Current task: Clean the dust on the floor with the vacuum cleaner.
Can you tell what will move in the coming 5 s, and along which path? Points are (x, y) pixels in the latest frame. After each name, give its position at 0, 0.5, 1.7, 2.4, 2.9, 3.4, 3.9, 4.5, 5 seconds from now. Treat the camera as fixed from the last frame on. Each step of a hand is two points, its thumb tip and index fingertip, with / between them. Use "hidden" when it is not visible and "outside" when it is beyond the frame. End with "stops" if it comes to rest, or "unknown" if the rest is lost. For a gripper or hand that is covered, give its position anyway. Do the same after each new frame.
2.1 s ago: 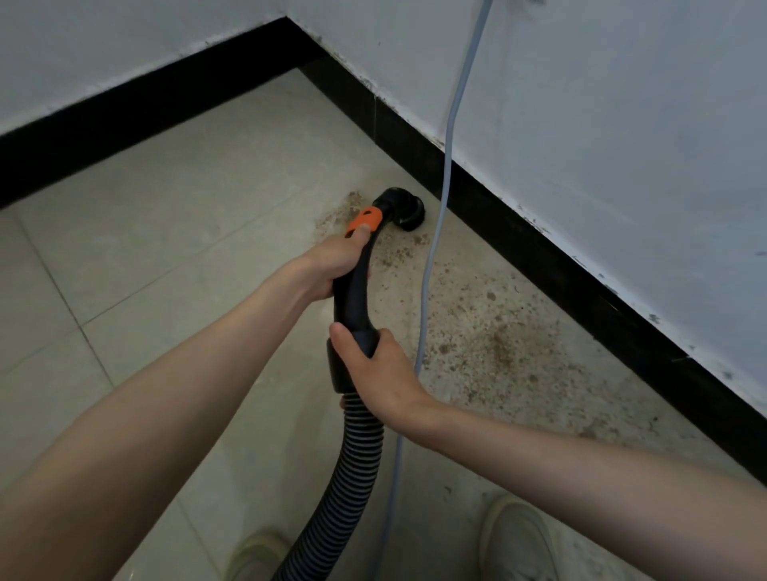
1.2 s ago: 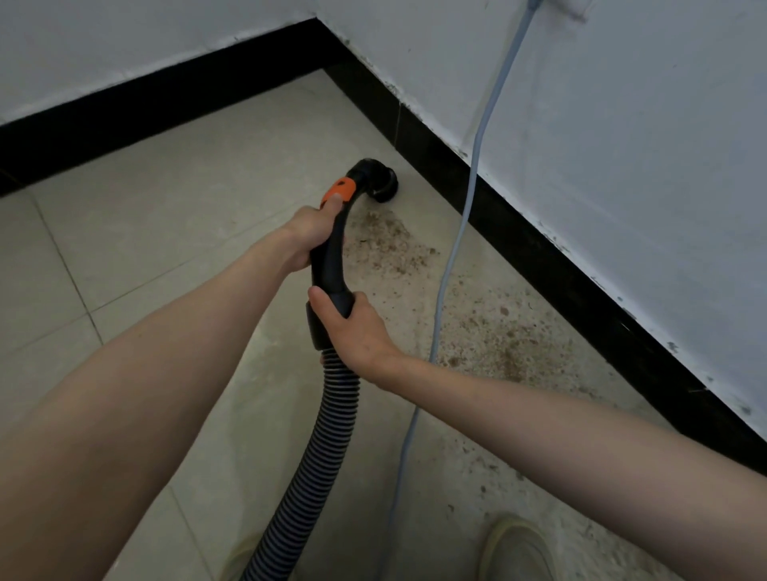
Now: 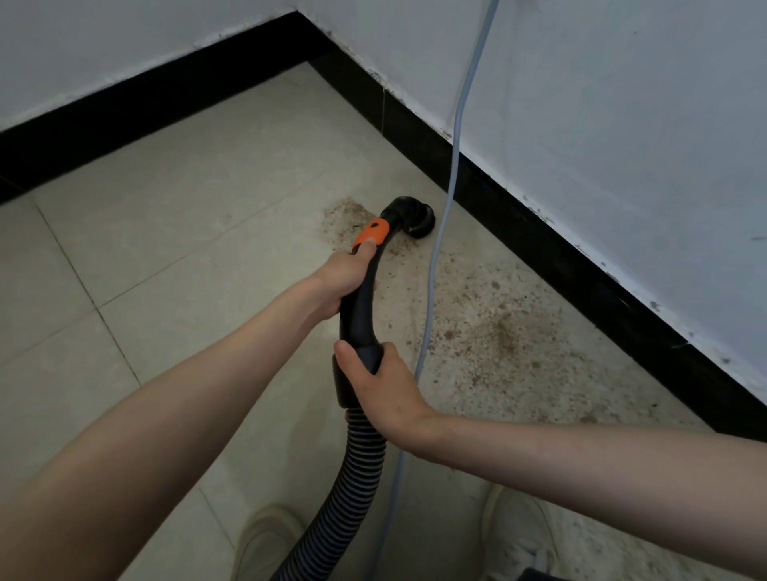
black vacuum hose handle with orange collar and brush nozzle: (357, 309) (308, 262) (358, 327) (287, 285) (306, 327) (326, 337) (267, 347) (220, 354) (250, 378)
left hand: (373, 238)/(375, 267) (308, 194)/(313, 228) (379, 254)/(382, 290) (281, 218)/(297, 250) (304, 253)/(317, 287) (337, 263)/(347, 299) (287, 265)/(294, 292) (230, 273)/(242, 295) (281, 299)/(282, 320)
right hand: (335, 339)/(356, 353) (290, 286)/(313, 305) (337, 357)/(355, 374) (272, 317)/(294, 346) (288, 366)/(311, 383) (316, 361)/(321, 393) (329, 257)/(322, 282) (235, 258)/(248, 263) (290, 287)/(291, 288)

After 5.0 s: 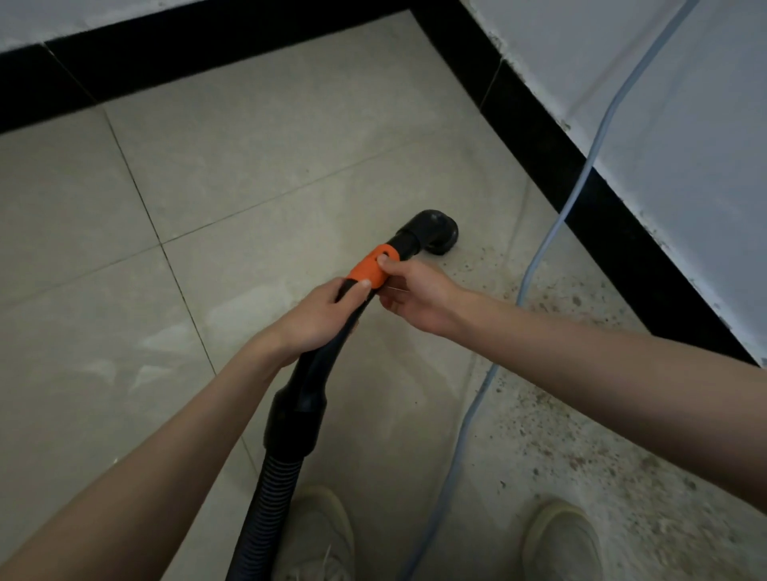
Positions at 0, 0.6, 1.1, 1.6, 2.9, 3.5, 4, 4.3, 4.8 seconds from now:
black vacuum hose handle with orange collar and brush nozzle: (321, 353) (238, 308) (282, 349) (316, 397) (439, 465) (530, 495) (531, 515) (557, 523) outside
left hand: (369, 277)/(365, 299) (249, 215)/(244, 237) (323, 272)/(311, 291) (366, 324)/(342, 333) (385, 378)/(395, 382) (481, 408)/(469, 414) (475, 429)/(477, 437) (525, 452)/(539, 477) (526, 521)/(534, 537)
right hand: (374, 264)/(375, 265) (284, 223)/(282, 224) (331, 243)/(329, 255) (385, 312)/(376, 325) outside/(498, 525) outside/(576, 567) outside/(578, 579) (578, 573)/(591, 567) outside

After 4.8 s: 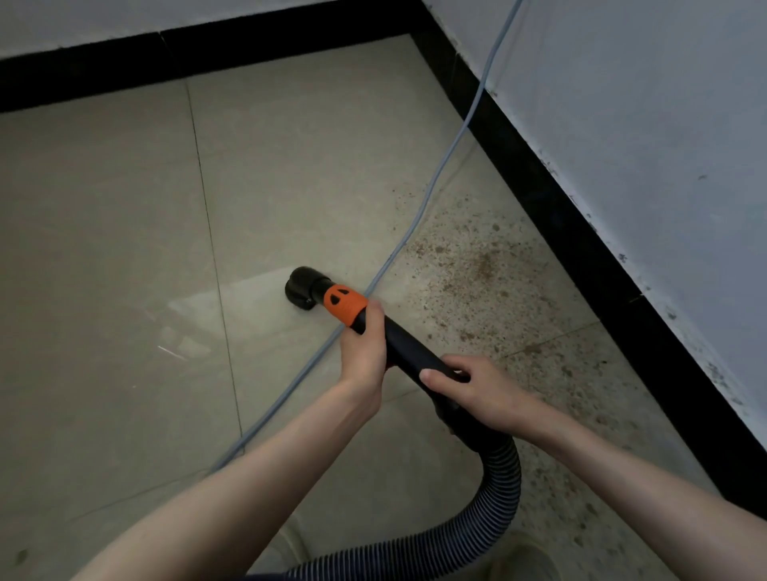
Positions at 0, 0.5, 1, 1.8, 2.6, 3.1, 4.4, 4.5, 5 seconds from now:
black vacuum hose handle with orange collar and brush nozzle: (403, 347) (436, 340) (500, 281) (420, 239) (425, 221) (454, 221) (507, 228) (485, 236) (469, 224)
grey power cord: (397, 252) (397, 252) (397, 252) (317, 202) (317, 175) (332, 181) stops
left hand: (377, 300)/(384, 318) (419, 279)/(424, 299) (469, 247)/(466, 260) (260, 266)/(254, 266) (271, 221)/(267, 225) (282, 224)/(278, 228) stops
right hand: (415, 370)/(435, 390) (439, 371)/(463, 388) (485, 305)/(482, 326) (413, 241)/(414, 265) (419, 224)/(422, 251) (450, 222)/(448, 254) (507, 221)/(495, 259) (487, 229)/(477, 269) (465, 220)/(460, 252)

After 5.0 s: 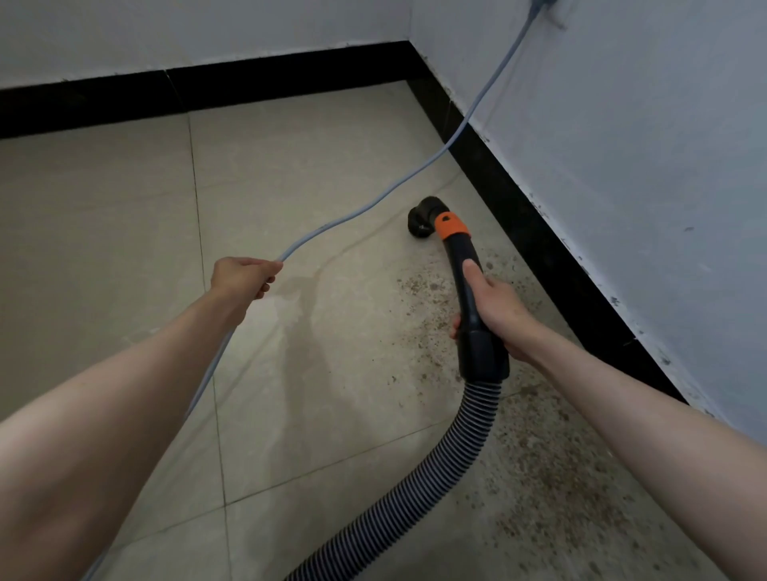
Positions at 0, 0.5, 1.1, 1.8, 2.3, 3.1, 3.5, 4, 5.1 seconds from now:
black vacuum hose handle with orange collar and brush nozzle: (465, 266) (433, 306) (435, 324) (534, 286) (532, 292) (494, 307) (472, 316) (454, 345) (550, 317)
right hand: (461, 262)/(456, 293) (428, 303)/(434, 332) (431, 323)/(439, 351) (528, 280)/(529, 309) (526, 287)/(525, 320) (494, 302)/(487, 334) (470, 314)/(465, 344) (450, 345)/(453, 370) (546, 312)/(539, 346)

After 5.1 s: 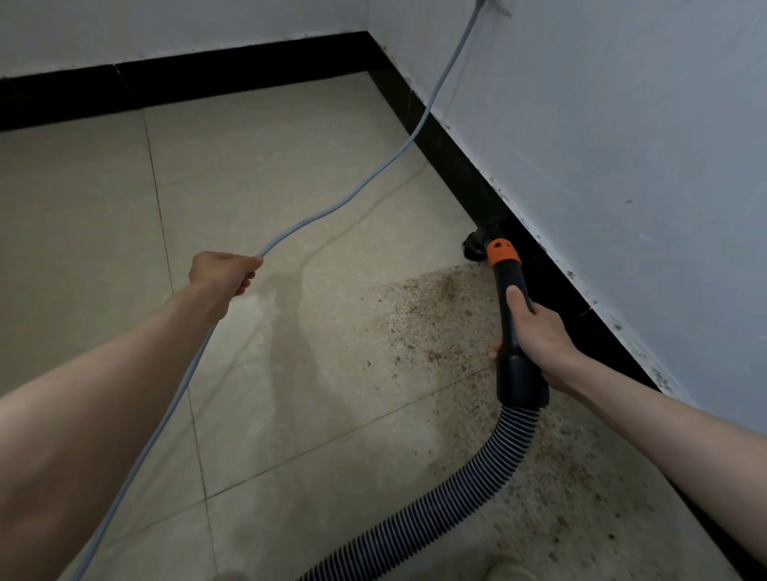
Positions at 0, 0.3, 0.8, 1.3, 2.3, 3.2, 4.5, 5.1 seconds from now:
black vacuum hose handle with orange collar and brush nozzle: (509, 291) (488, 274) (377, 239) (440, 201) (510, 288) (418, 392) (319, 532) outside
grey power cord: (309, 219) (295, 214) (283, 217) (284, 212) (355, 260) (272, 346) stops
left hand: (262, 259)/(254, 265) (247, 251)/(242, 257) (238, 253)/(234, 258) (237, 249)/(234, 255) (345, 320)/(342, 320) (398, 327)/(419, 346) (274, 462)/(256, 472) (377, 490)/(386, 497)
right hand: (505, 286)/(501, 319) (484, 269)/(481, 296) (375, 236)/(375, 267) (425, 199)/(434, 222) (499, 295)/(514, 312) (424, 449)/(441, 454) outside outside

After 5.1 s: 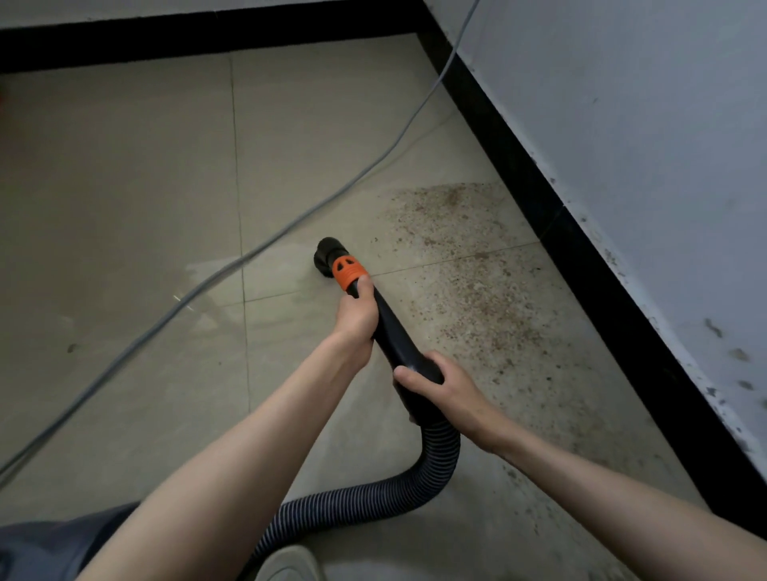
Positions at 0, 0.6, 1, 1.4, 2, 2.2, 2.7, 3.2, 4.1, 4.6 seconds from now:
black vacuum hose handle with orange collar and brush nozzle: (391, 333) (390, 311) (394, 303) (389, 260) (401, 268) (409, 297) (423, 337) (423, 349) (412, 278) (401, 251)
left hand: (361, 274)/(369, 294) (374, 257)/(395, 285) (376, 245)/(376, 270) (369, 212)/(374, 233) (387, 215)/(387, 237) (394, 239)/(396, 262) (404, 275)/(407, 297) (404, 283)/(406, 305) (401, 225)/(401, 247) (398, 200)/(390, 220)
right hand: (390, 370)/(401, 371) (399, 342)/(407, 364) (402, 330)/(414, 348) (402, 275)/(409, 294) (408, 286)/(419, 311) (417, 319)/(429, 343) (436, 371)/(448, 392) (438, 384)/(448, 404) (417, 298)/(428, 317) (402, 268)/(412, 290)

